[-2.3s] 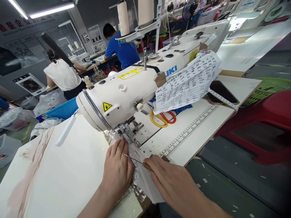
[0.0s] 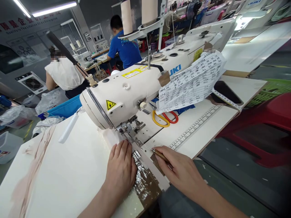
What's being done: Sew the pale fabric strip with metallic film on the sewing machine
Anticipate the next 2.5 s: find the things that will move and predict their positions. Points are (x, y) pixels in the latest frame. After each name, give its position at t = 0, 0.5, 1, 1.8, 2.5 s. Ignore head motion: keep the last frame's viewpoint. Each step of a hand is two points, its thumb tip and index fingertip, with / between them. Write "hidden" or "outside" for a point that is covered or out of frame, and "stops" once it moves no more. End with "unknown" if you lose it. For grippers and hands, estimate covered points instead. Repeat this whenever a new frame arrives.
wooden-handled awl: (157, 153) (155, 152) (141, 161) hidden hidden
pale sheer fabric piece: (114, 139) (112, 136) (108, 133) (107, 132) (102, 121)
left hand: (130, 157)/(133, 145) (129, 154)/(130, 142) (125, 149)/(128, 139) (122, 150)/(127, 139) (110, 140)/(107, 131)
right hand: (160, 155)/(153, 154) (159, 155)/(152, 146) (140, 160)/(132, 158) (135, 157)/(131, 155) (138, 165)/(130, 156)

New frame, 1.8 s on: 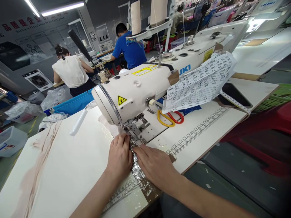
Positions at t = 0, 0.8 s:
pale sheer fabric piece: (113, 129) (107, 118)
left hand: (127, 147)/(132, 137) (115, 137)/(112, 128)
right hand: (140, 154)/(136, 153) (143, 162)/(135, 153)

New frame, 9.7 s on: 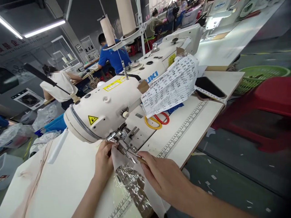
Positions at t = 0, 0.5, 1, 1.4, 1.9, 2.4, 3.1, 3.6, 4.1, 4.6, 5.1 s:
wooden-handled awl: (138, 158) (129, 153) (128, 152) (127, 153) (126, 152) (127, 152) hidden hidden hidden hidden (148, 173)
pale sheer fabric piece: (141, 174) (136, 177) (135, 178) (136, 178) (136, 178) (135, 176) (143, 173) (148, 176) (149, 177) (152, 186) (149, 189)
left hand: (115, 146)/(118, 148) (115, 146)/(117, 146) (116, 146)/(116, 145) (115, 147)/(115, 145) (116, 146)/(115, 145) (115, 145)/(115, 148) (112, 157)/(123, 148) (113, 163)/(123, 147) (110, 160)/(121, 145) (119, 159)/(122, 146) (115, 159)/(122, 148)
right hand: (145, 163)/(138, 159) (136, 158)/(129, 154) (137, 160)/(128, 152) stops

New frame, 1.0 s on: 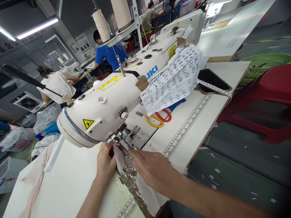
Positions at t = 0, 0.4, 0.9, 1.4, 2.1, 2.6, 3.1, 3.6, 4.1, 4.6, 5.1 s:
wooden-handled awl: (130, 153) (128, 154) (128, 154) (128, 153) hidden hidden hidden hidden (152, 176) (145, 169) (139, 162)
pale sheer fabric piece: (139, 180) (139, 181) (139, 181) (138, 178) (146, 175) (151, 178) (153, 179) (157, 188) (154, 193) (151, 193) (143, 191)
left hand: (117, 147)/(117, 146) (116, 148)/(116, 146) (117, 148)/(116, 146) (116, 146)/(116, 149) (113, 159)/(124, 149) (115, 165)/(124, 149) (111, 162)/(122, 146) (121, 161)/(123, 147) (117, 161)/(124, 150) (116, 158)/(122, 150) (117, 160)/(124, 153)

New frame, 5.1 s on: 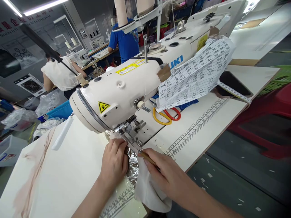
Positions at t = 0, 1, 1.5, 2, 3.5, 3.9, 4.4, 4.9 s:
wooden-handled awl: (143, 155) (129, 183) (142, 151) (136, 143) (134, 140) (156, 181) (161, 181) (154, 175)
pale sheer fabric piece: (145, 182) (133, 190) (135, 167) (130, 162) (130, 162) (145, 181) (146, 181) (145, 178)
left hand: (121, 150)/(129, 144) (123, 145)/(126, 140) (119, 138)/(121, 140) (119, 138)/(121, 139) (116, 140)/(122, 140) (118, 148)/(128, 142) (123, 153)/(128, 141) (127, 154)/(128, 139)
right hand: (146, 158)/(142, 162) (140, 181)/(125, 175) (147, 157)/(140, 148) (143, 153)/(135, 147) (142, 154)/(134, 146) (173, 187)/(157, 184) (177, 188)/(158, 180) (173, 184)/(155, 176)

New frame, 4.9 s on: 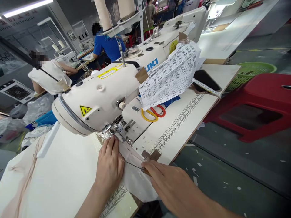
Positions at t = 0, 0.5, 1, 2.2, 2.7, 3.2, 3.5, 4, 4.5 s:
wooden-handled awl: (143, 170) (140, 166) (136, 163) (137, 161) (145, 157) (145, 157) (145, 157) (143, 155) hidden
pale sheer fabric piece: (135, 174) (136, 174) (134, 172) (128, 161) (104, 142) (103, 141) (103, 140) (101, 138) (99, 137)
left hand: (119, 153)/(119, 139) (121, 157)/(122, 142) (122, 158)/(123, 143) (120, 154)/(121, 142) (121, 157)/(123, 144) (123, 157)/(123, 143) (122, 156)/(124, 144) (120, 153)/(120, 140) (114, 150)/(117, 139)
right hand: (160, 175)/(144, 171) (154, 171)/(141, 166) (150, 168)/(138, 165) (148, 165)/(137, 164) (150, 160)/(143, 162) (149, 159)/(143, 162) (150, 160)/(144, 163) (146, 158)/(137, 152) (130, 159)/(121, 154)

